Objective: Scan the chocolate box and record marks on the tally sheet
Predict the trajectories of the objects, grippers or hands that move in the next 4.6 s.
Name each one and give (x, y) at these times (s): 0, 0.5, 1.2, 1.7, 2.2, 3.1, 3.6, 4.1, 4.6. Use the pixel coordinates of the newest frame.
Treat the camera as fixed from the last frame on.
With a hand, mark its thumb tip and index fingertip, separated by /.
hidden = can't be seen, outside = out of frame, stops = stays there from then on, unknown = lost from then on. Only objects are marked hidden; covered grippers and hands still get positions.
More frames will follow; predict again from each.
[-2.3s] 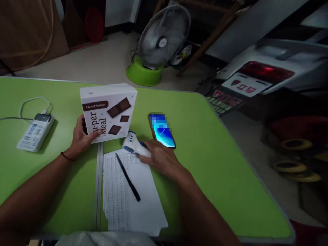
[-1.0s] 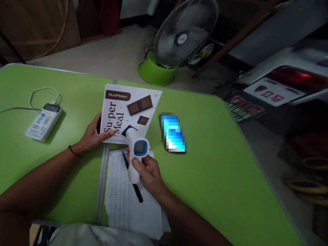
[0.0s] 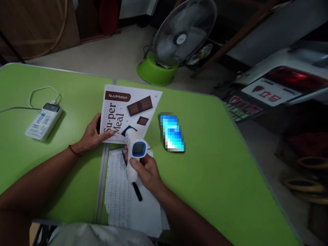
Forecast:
white Super Meal chocolate box: (129, 115) (130, 108) (127, 113) stops
white and blue handheld scanner (thermometer gun): (134, 152) (147, 146) (148, 151) stops
black pen: (135, 185) (135, 185) (134, 172) (138, 189) (148, 174) stops
left hand: (115, 134)/(110, 116) (116, 132)/(107, 110) (120, 156)/(118, 147) (119, 154)/(115, 151) stops
right hand: (127, 158)/(126, 157) (145, 154)/(149, 144) (137, 164)/(139, 146) (145, 172)/(136, 166) (134, 163)/(133, 164) (130, 163)/(129, 165) (131, 164)/(130, 165) stops

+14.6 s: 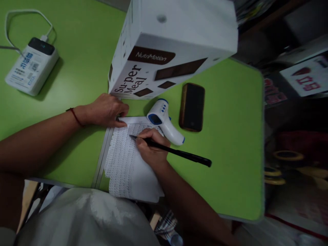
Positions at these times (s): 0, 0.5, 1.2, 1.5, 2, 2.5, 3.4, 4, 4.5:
white Super Meal chocolate box: (170, 43) (170, 43) (170, 43) (170, 43) (170, 43) (170, 43) (157, 73) (159, 78) (158, 77)
white and blue handheld scanner (thermometer gun): (165, 120) (165, 120) (165, 120) (165, 120) (165, 120) (165, 120) (237, 134) (151, 132) (153, 131)
black pen: (171, 150) (166, 150) (168, 150) (169, 151) (170, 150) (151, 157) (143, 164) stops
left hand: (122, 124)/(120, 117) (122, 123)/(119, 117) (122, 124)/(119, 117) (122, 124)/(120, 117) (122, 124)/(120, 117) (131, 116)/(127, 107) (129, 91)/(121, 75) (134, 94)/(127, 76) (135, 95)/(127, 77)
right hand: (138, 138)/(140, 143) (135, 140)/(136, 144) (137, 139)/(138, 143) (137, 141)/(139, 145) (139, 139)/(141, 144) (137, 137)/(130, 138) (175, 147)/(183, 121) (135, 138)/(135, 136) (136, 136)/(136, 136)

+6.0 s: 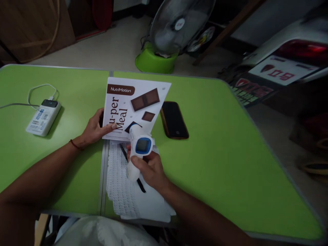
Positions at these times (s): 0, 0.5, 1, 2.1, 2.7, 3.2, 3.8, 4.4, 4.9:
white Super Meal chocolate box: (134, 109) (134, 110) (134, 109) (126, 95) (133, 91) stops
white and blue handheld scanner (thermometer gun): (138, 150) (138, 150) (138, 150) (147, 133) (147, 138) stops
black pen: (138, 181) (138, 181) (138, 181) (138, 181) (133, 167) (143, 147) (169, 166) (157, 158) (152, 157)
left hand: (118, 126)/(112, 113) (117, 127)/(112, 113) (117, 126)/(112, 113) (108, 120)/(102, 99) (118, 135)/(118, 133) (119, 143)/(117, 137) (119, 146)/(117, 138) stops
right hand: (128, 157)/(132, 159) (128, 156)/(132, 159) (127, 156)/(130, 155) (146, 140)/(150, 129) (130, 167)/(138, 172) (142, 148)/(140, 134) (160, 154)/(158, 149) (135, 150)/(136, 149) (133, 151)/(133, 154)

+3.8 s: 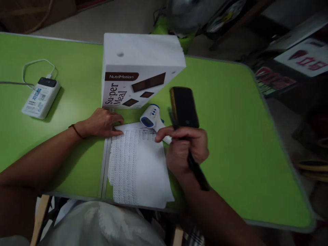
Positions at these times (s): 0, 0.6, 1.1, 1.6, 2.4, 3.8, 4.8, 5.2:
black pen: (189, 153) (166, 145) (160, 145) (159, 146) (160, 146) stops
right hand: (171, 141)/(168, 136) (139, 138)/(140, 136) (136, 138)/(137, 142) (136, 139)/(136, 142) (138, 139)/(138, 143) (137, 139)/(137, 143) (137, 140)/(138, 144) (138, 140)/(140, 144)

